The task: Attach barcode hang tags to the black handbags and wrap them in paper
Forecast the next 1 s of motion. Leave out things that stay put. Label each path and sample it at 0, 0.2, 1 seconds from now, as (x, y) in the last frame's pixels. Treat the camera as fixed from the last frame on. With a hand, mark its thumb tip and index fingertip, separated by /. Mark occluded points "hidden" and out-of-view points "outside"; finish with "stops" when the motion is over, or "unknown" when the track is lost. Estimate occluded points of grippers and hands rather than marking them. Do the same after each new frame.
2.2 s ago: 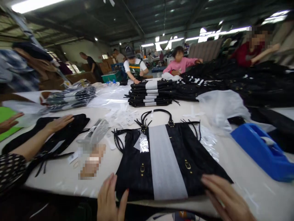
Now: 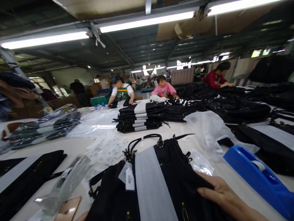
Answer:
black handbag with paper band and hang tag: (152, 187) (146, 164) (141, 109)
right hand: (196, 188)/(183, 175) (193, 157)/(182, 146) (152, 109)/(153, 108)

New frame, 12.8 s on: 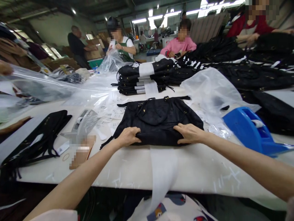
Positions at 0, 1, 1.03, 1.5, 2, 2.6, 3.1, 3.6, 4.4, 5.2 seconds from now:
left hand: (140, 141)/(138, 136) (149, 137)/(147, 128) (150, 137)/(147, 128) (155, 136)/(149, 128) (169, 141)/(167, 124) (172, 139)/(169, 123) (102, 114)/(96, 106) (111, 122)/(111, 123) (92, 118)/(92, 116) (111, 121)/(109, 113)
right hand: (179, 141)/(176, 130) (172, 135)/(175, 130) (172, 135)/(174, 129) (166, 135)/(169, 131) (165, 134)/(166, 131) (167, 132)/(166, 129) (165, 133)/(167, 127) stops

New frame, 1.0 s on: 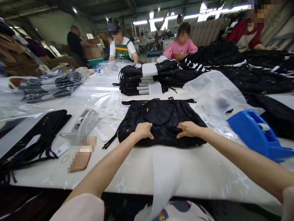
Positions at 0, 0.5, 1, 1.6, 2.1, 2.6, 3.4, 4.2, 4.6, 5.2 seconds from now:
left hand: (154, 138)/(151, 130) (159, 138)/(153, 129) (175, 144)/(172, 126) (177, 141)/(174, 125) (106, 114)/(99, 105) (114, 123)/(114, 124) (94, 118)/(95, 116) (115, 122)/(112, 113) (142, 135)/(140, 130) (127, 131)/(130, 132)
right hand: (176, 137)/(178, 131) (170, 137)/(173, 132) (169, 136)/(170, 132) (171, 134)/(170, 131) (169, 135)/(170, 128) (169, 135)/(170, 129) (170, 134)/(170, 129) (169, 135)/(169, 129) (178, 136)/(174, 131) (189, 135)/(180, 134)

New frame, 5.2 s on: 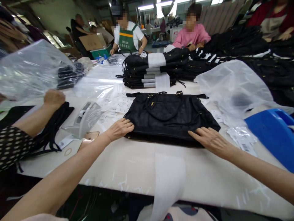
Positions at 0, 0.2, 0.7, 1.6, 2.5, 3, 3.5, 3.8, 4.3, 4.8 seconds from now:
left hand: (131, 127)/(134, 128) (127, 127)/(135, 126) (128, 134)/(140, 132) (147, 142)/(154, 133) (156, 145)/(163, 138) (158, 149)/(166, 146) (160, 152)/(168, 149) (160, 151)/(166, 147) (151, 135)/(150, 129) (157, 147)/(162, 143)
right hand: (201, 135)/(190, 133) (206, 135)/(192, 132) (206, 141)/(190, 135) (196, 144)/(184, 135) (196, 145)/(184, 137) (186, 147)/(177, 143) (179, 144)/(174, 129) (171, 139)/(170, 130) (171, 133)/(170, 128) (171, 133)/(169, 126)

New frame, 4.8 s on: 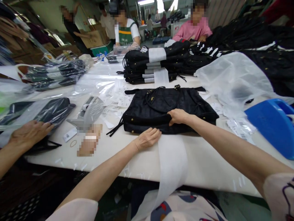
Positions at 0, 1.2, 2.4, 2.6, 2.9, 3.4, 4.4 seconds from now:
left hand: (157, 137)/(162, 134) (151, 131)/(155, 129) (142, 133)/(149, 130) (145, 127)/(149, 117) (145, 124)/(147, 124) (143, 130)/(151, 123) (160, 131)/(167, 123)
right hand: (170, 125)/(169, 119) (179, 127)/(179, 123) (179, 127)/(178, 123) (179, 128)/(178, 124) (184, 127)/(180, 122) (191, 136)/(182, 125) (194, 131)/(183, 123)

